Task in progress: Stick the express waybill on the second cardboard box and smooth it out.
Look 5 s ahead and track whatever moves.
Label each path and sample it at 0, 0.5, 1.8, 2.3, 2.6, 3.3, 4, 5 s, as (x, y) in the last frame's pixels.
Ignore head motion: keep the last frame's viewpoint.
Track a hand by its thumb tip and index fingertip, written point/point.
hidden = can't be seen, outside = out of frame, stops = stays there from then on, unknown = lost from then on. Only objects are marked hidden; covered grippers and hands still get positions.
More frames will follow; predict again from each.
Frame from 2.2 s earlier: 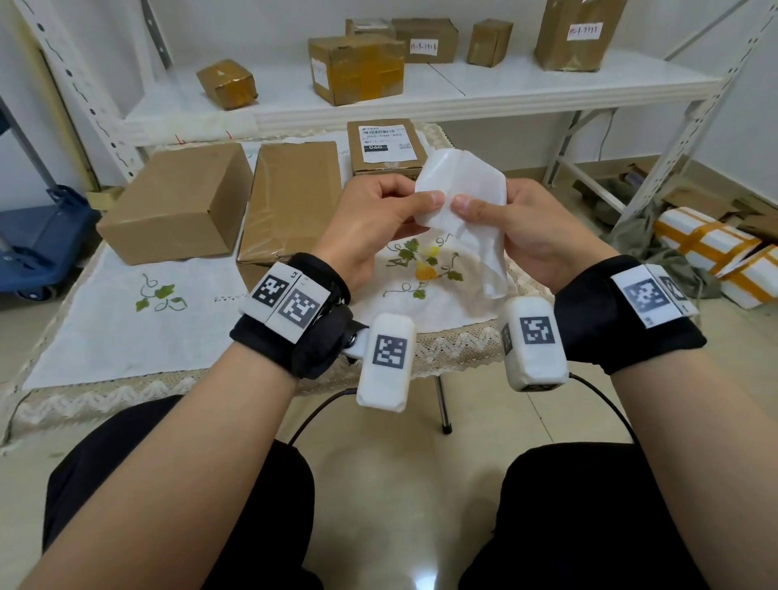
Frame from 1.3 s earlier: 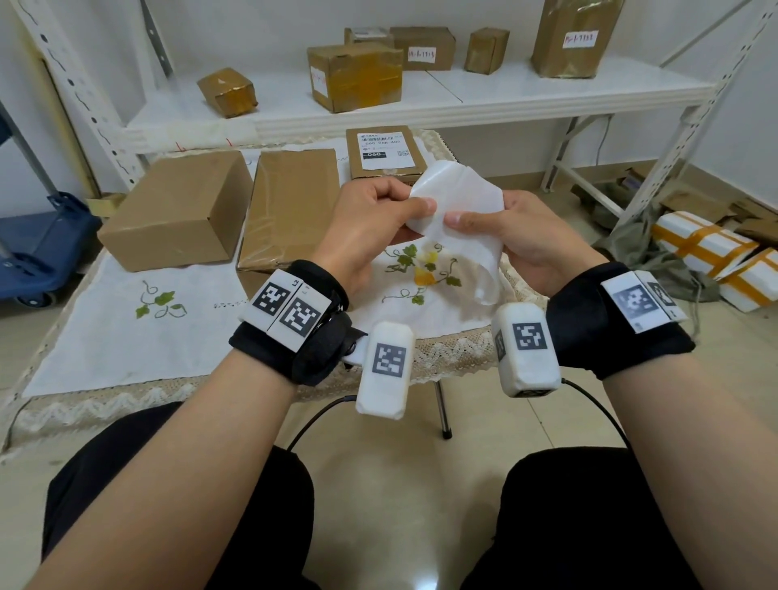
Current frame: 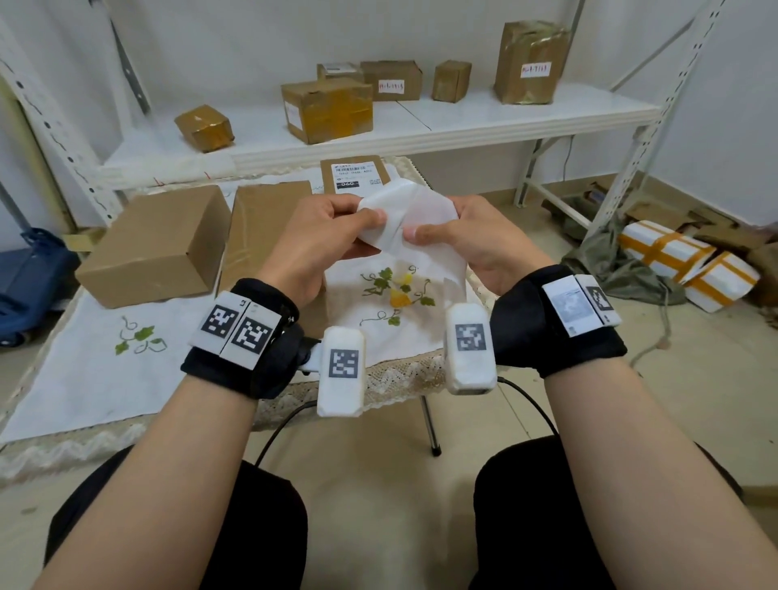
white express waybill label: (397, 214) (404, 218) (398, 223) (391, 228) (392, 230) (394, 224) (386, 224) (377, 211)
translucent white backing paper: (440, 252) (445, 254) (449, 257) (447, 261) (449, 265) (449, 270) (438, 267) (423, 259)
left hand: (382, 214)/(386, 219) (388, 219)/(396, 221) (378, 227)/(390, 210) (378, 232)/(384, 215) (378, 230)/(382, 221) (374, 220)/(374, 212) (366, 214)/(371, 204) (358, 207)/(365, 196)
right hand: (404, 235)/(403, 225) (411, 236)/(412, 227) (418, 246)/(413, 234) (410, 236)/(415, 239) (412, 237)/(418, 239) (421, 237)/(437, 241) (410, 227)/(413, 234) (409, 223)/(412, 227)

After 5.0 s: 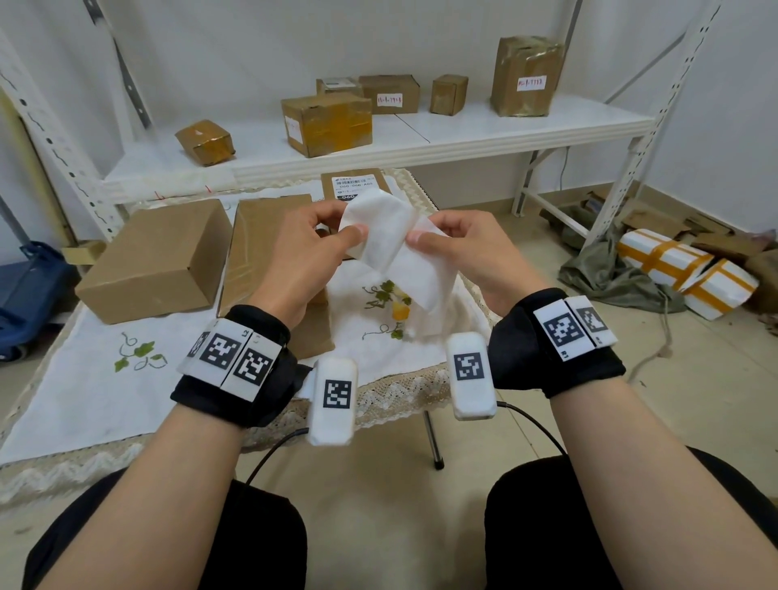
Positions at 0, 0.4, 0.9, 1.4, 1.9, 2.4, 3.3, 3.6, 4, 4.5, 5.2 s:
white express waybill label: (379, 225) (385, 227) (391, 224) (381, 223) (380, 225) (380, 225) (369, 229) (371, 230) (373, 229) (365, 234) (370, 237)
translucent white backing paper: (425, 273) (429, 270) (432, 271) (432, 278) (435, 282) (439, 278) (427, 273) (429, 274) (430, 274) (422, 298) (433, 305)
left hand: (361, 221)/(367, 211) (365, 223)/(368, 214) (367, 223)/(369, 220) (351, 217)/(353, 217) (354, 221)/(356, 222) (350, 217)/(351, 216) (345, 218)/(351, 216) (342, 220)/(347, 215) (345, 220)/(351, 217) (337, 217)/(347, 214) (340, 225)/(345, 218)
right hand: (411, 237)/(414, 240) (416, 235)/(413, 234) (426, 234)/(427, 239) (393, 267)/(400, 260) (399, 274)/(407, 267) (397, 264)/(407, 260) (404, 230)/(409, 233) (412, 229)/(426, 236) (421, 231)/(439, 237) (386, 272)/(388, 269) (405, 280)/(402, 271)

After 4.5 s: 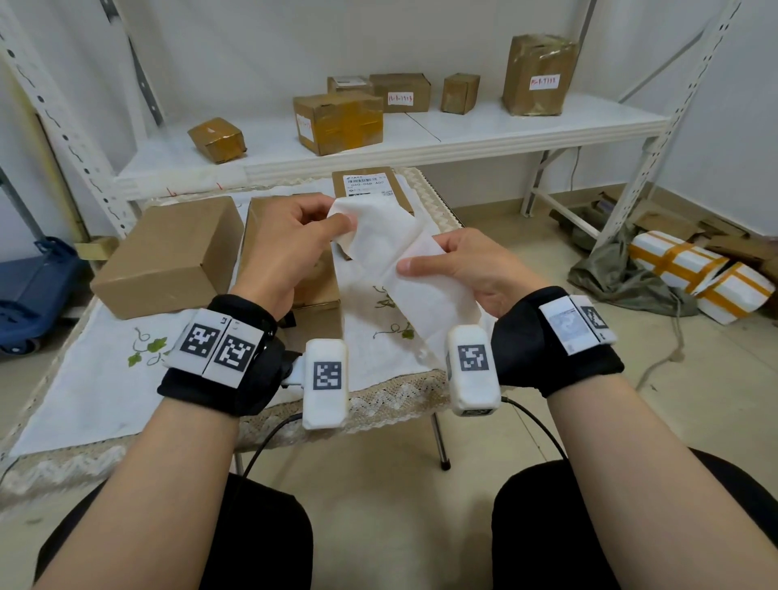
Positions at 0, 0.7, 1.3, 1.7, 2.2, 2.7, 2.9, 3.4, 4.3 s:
translucent white backing paper: (434, 298) (445, 305) (438, 298) (445, 304) (442, 302) (444, 300) (452, 283) (453, 282) (441, 284)
left hand: (351, 215)/(361, 213) (353, 223)/(359, 216) (353, 224)/(361, 218) (359, 226)/(365, 221) (351, 222)/(356, 214) (350, 220)/(356, 213) (337, 212)/(344, 205) (342, 218)/(348, 213) (334, 214)/(342, 207)
right hand: (398, 271)/(401, 268) (417, 279)/(414, 271) (399, 289)/(415, 275) (416, 286)/(430, 270) (405, 288)/(429, 270) (412, 289)/(423, 271) (404, 256)/(411, 255) (413, 258)/(421, 256) (415, 240)/(422, 251)

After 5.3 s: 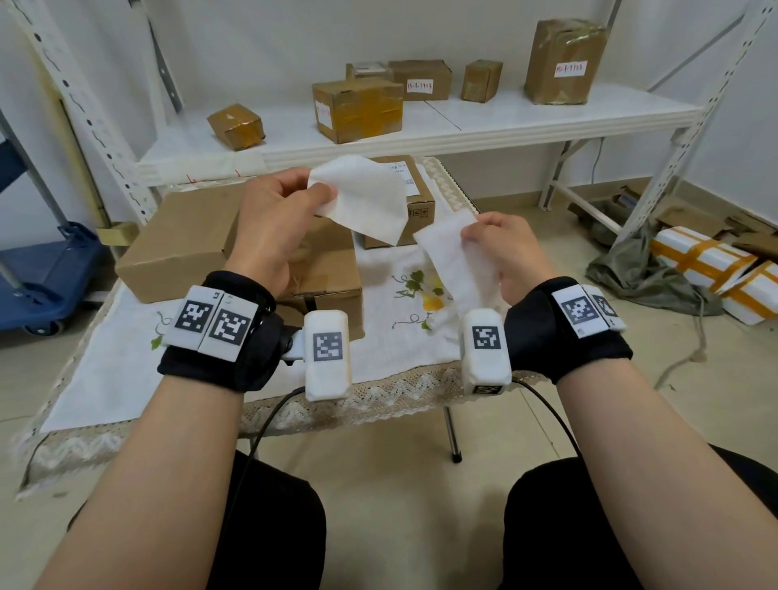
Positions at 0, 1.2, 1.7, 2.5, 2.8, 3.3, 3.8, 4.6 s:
white express waybill label: (362, 196) (324, 153) (315, 191) (302, 207) (299, 207) (305, 205) (303, 208) (303, 229)
left hand: (329, 181)/(338, 173) (299, 156)/(306, 137) (304, 208)/(309, 187) (262, 177)/(249, 185) (272, 213)/(244, 200) (281, 222)/(251, 209) (278, 226)/(250, 214) (307, 231)/(268, 221)
right hand: (464, 233)/(462, 231) (375, 132)/(367, 156) (323, 197)/(338, 180) (320, 205)/(328, 180) (316, 207)/(323, 183) (333, 210)/(335, 187) (334, 214)/(341, 189) (328, 224)/(337, 201)

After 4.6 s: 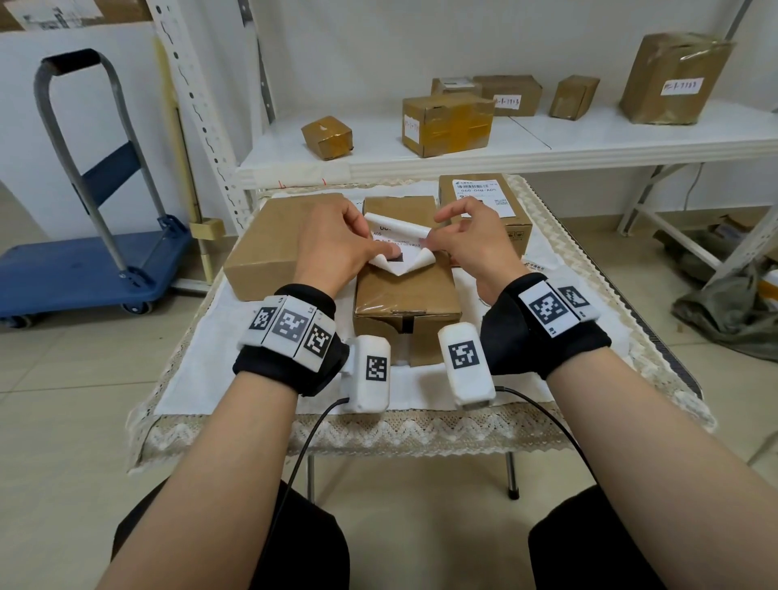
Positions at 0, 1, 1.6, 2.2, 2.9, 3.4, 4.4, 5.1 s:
white express waybill label: (400, 244) (403, 252) (401, 251) (402, 253) (401, 254) (402, 251) (433, 231) (453, 264)
long taped cardboard box: (406, 279) (406, 279) (406, 279) (406, 279) (406, 279) (405, 276) (434, 227) (447, 264)
left hand: (406, 247)/(372, 236) (409, 265)/(402, 238) (409, 279)/(402, 228) (394, 269)/(403, 225) (390, 291)/(387, 224) (391, 267)/(382, 268) (426, 216)/(419, 221) (439, 246)/(439, 263)
right hand: (424, 241)/(435, 219) (410, 231)/(424, 229) (423, 228)/(424, 221) (424, 238)/(412, 221) (409, 283)/(410, 223) (415, 258)/(443, 221) (421, 218)/(445, 141) (466, 208)/(474, 151)

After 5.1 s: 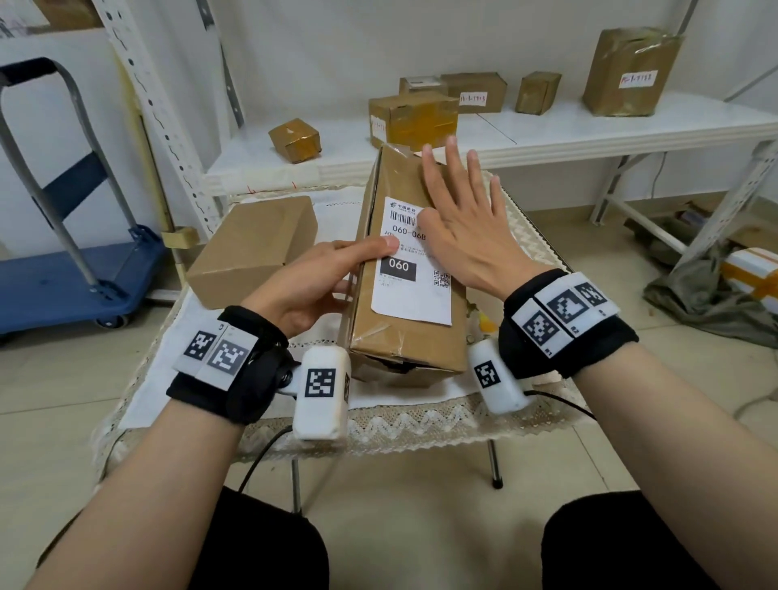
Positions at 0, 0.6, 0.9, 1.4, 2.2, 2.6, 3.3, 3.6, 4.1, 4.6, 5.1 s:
white express waybill label: (413, 262) (412, 264) (415, 262) (411, 267) (413, 260) (409, 269) (418, 269) (416, 261) (417, 273) (402, 258) (367, 225)
long taped cardboard box: (407, 262) (406, 263) (411, 262) (409, 265) (409, 261) (406, 269) (410, 271) (409, 265) (409, 274) (396, 261) (364, 230)
left hand: (397, 244)/(400, 261) (399, 243)/(404, 261) (407, 245)/(406, 264) (404, 241)/(409, 260) (405, 240)/(407, 259) (397, 250)/(404, 265) (399, 259)/(400, 263) (395, 259)/(401, 263) (397, 258)/(398, 260) (384, 242)/(393, 247) (349, 219)/(354, 225)
right hand: (422, 206)/(429, 149) (417, 210)/(422, 148) (429, 197)/(447, 146) (399, 214)/(401, 156) (418, 181)/(433, 128) (389, 219)/(392, 153) (389, 175)/(403, 119) (392, 167)/(414, 107) (371, 190)/(385, 125) (372, 212)/(385, 144) (349, 267)/(357, 189)

